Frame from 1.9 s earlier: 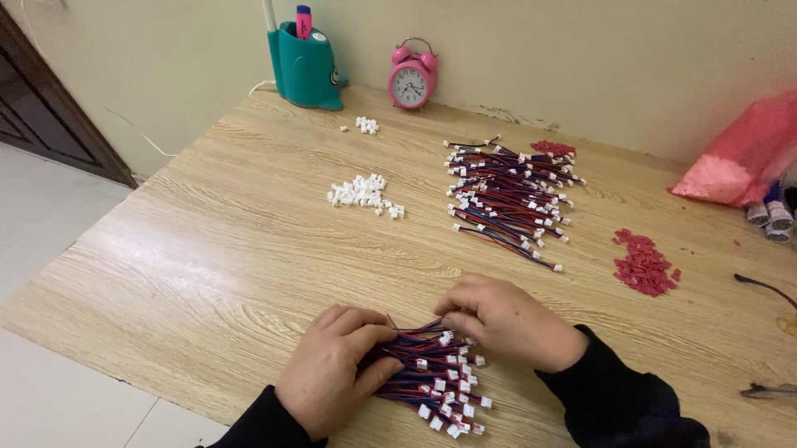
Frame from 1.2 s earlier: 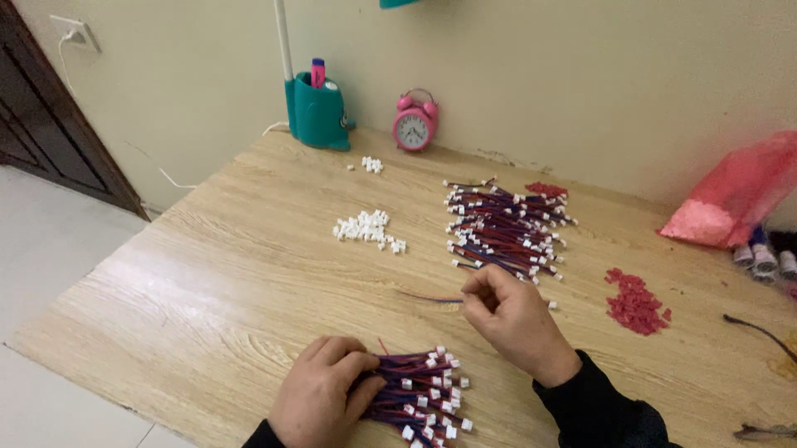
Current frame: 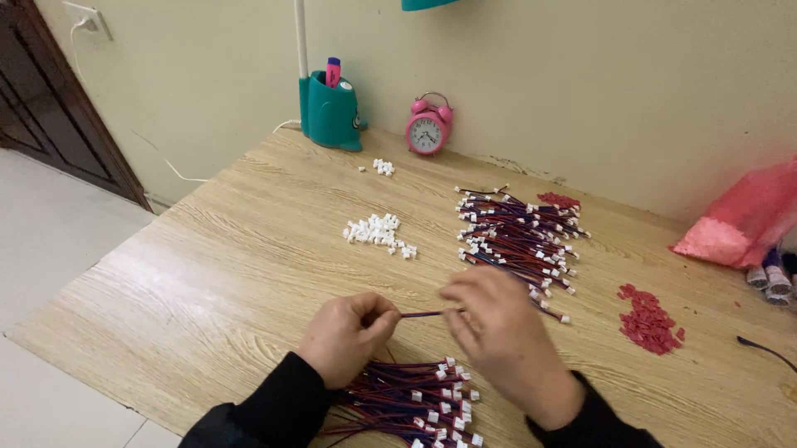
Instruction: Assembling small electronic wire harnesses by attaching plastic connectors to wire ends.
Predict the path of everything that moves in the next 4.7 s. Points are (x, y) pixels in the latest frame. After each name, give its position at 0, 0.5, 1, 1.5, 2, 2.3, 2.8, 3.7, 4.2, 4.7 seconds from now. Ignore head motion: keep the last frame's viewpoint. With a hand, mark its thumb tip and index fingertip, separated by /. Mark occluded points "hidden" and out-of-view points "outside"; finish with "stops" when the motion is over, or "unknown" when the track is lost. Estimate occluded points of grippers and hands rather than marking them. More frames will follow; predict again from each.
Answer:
red and blue wire harness: (421, 315) (424, 306) (415, 309) (419, 311) (452, 295) (449, 297) (447, 299) (423, 322) stops
left hand: (393, 318)/(392, 329) (394, 305)/(399, 300) (391, 306)/(397, 309) (403, 308)/(402, 314) (410, 260)/(402, 257) (410, 253)/(402, 253) (411, 263)/(408, 259) (396, 314)/(391, 307) (394, 320)/(396, 307) (393, 321)/(397, 309)
right hand: (441, 314)/(441, 293) (422, 308)/(421, 317) (414, 310)/(415, 325) (419, 309)/(418, 317) (447, 290)/(451, 303) (443, 292)/(446, 306) (441, 295)/(442, 306) (422, 319)/(420, 331) stops

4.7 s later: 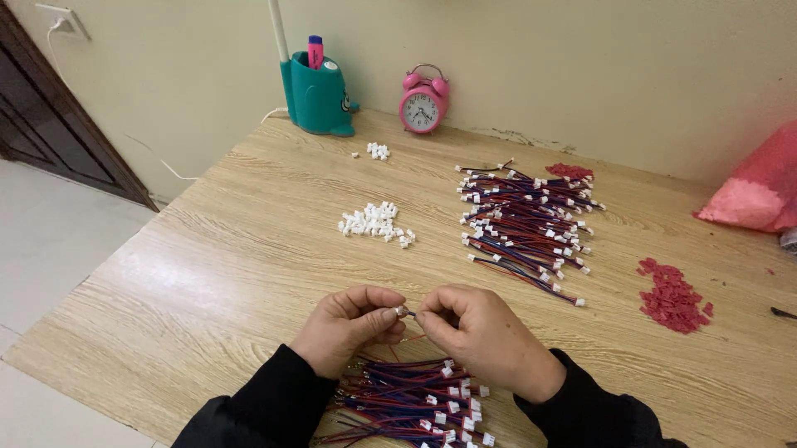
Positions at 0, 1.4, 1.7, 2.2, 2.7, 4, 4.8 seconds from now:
right hand: (419, 315)/(425, 331) (421, 316)/(424, 334) (419, 316)/(423, 333) (424, 321)/(434, 335) (424, 321)/(430, 338) (413, 318)/(413, 324) (410, 311)/(407, 316)

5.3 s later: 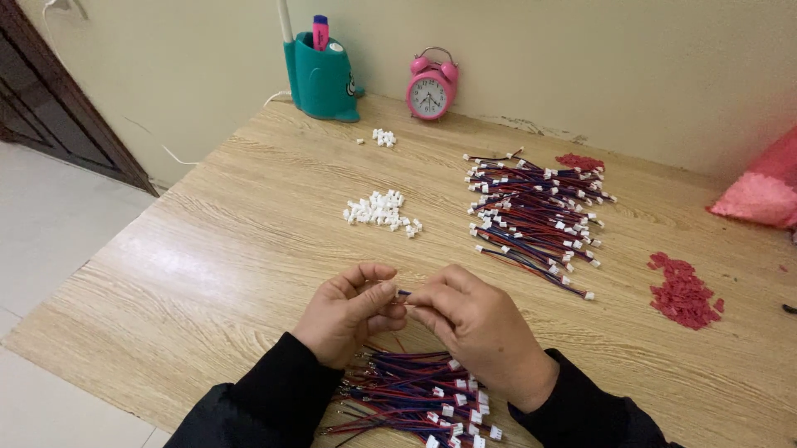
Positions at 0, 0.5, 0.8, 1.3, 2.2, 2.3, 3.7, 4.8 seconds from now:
red and blue wire harness: (413, 296) (412, 294) (414, 293) (415, 295) (416, 298) (416, 299) (522, 275) (522, 275)
red and blue wire harness: hidden hidden hidden hidden hidden hidden (428, 345) (462, 307)
left hand: (390, 288)/(389, 276) (390, 288)/(391, 275) (390, 289)/(393, 276) (392, 291)/(394, 276) (394, 293)/(396, 280) (396, 293)/(397, 280) (417, 401)/(418, 371) (469, 318)/(466, 294)
right hand: (412, 313)/(408, 302) (411, 307)/(414, 303) (415, 300)/(419, 301) (417, 296)/(425, 300) (414, 297)/(420, 302) (413, 295)/(418, 300) (453, 344)/(448, 337) (469, 314)/(475, 322)

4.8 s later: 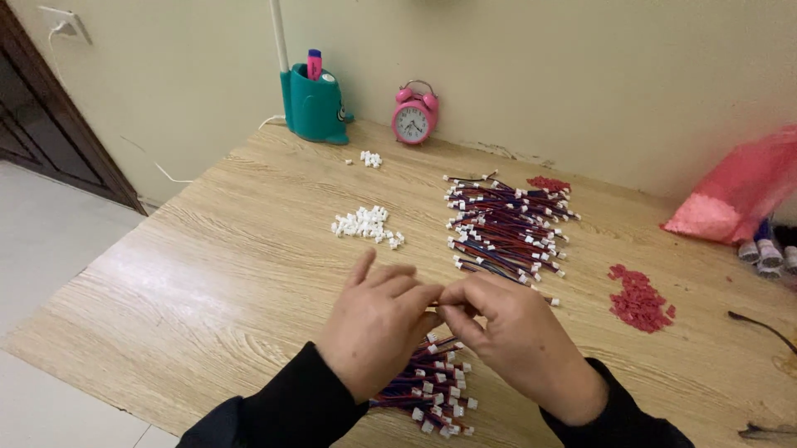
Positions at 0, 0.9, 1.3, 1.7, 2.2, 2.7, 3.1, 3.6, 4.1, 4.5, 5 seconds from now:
red and blue wire harness: (437, 304) (422, 295) (404, 307) (405, 301) (403, 298) (397, 302) stops
left hand: (443, 314)/(441, 293) (382, 308)/(383, 319) (396, 309)/(396, 318) (393, 308)/(392, 305) (387, 304)/(388, 294) (391, 306)/(388, 303) (389, 302)/(385, 306) (386, 303)/(384, 305) (385, 302)/(385, 305) (382, 303)/(382, 299) (375, 299)/(381, 298)
right hand: (442, 309)/(447, 316) (466, 278)/(476, 244) (403, 308)/(410, 316) (405, 300)/(409, 311) (405, 298)/(408, 313) (396, 299)/(394, 309) (396, 299)/(399, 314) (390, 302)/(389, 306) (392, 300)/(391, 309) (395, 301)/(394, 307) (391, 303)/(387, 305)

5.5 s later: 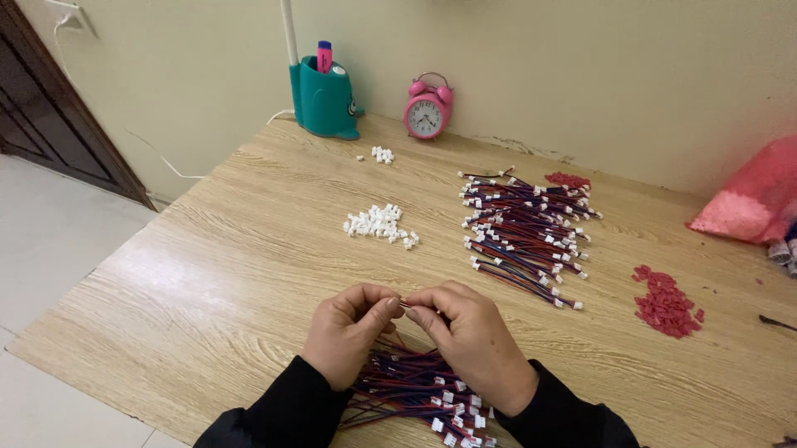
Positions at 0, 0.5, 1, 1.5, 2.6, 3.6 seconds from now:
red and blue wire harness: (411, 306) (414, 304) (410, 306) (434, 294) (440, 292) (414, 328)
small white plastic connector: hidden hidden hidden hidden (383, 257) (384, 317)
left hand: (395, 302)/(396, 304) (395, 303)/(397, 303) (396, 304)/(398, 303) (382, 265)/(389, 266) (386, 254)/(388, 259) (373, 315)/(383, 306)
right hand: (407, 311)/(403, 303) (416, 307)/(417, 290) (411, 310)/(407, 310) (426, 295)/(425, 302) (435, 290)/(435, 301) (412, 326)/(415, 339)

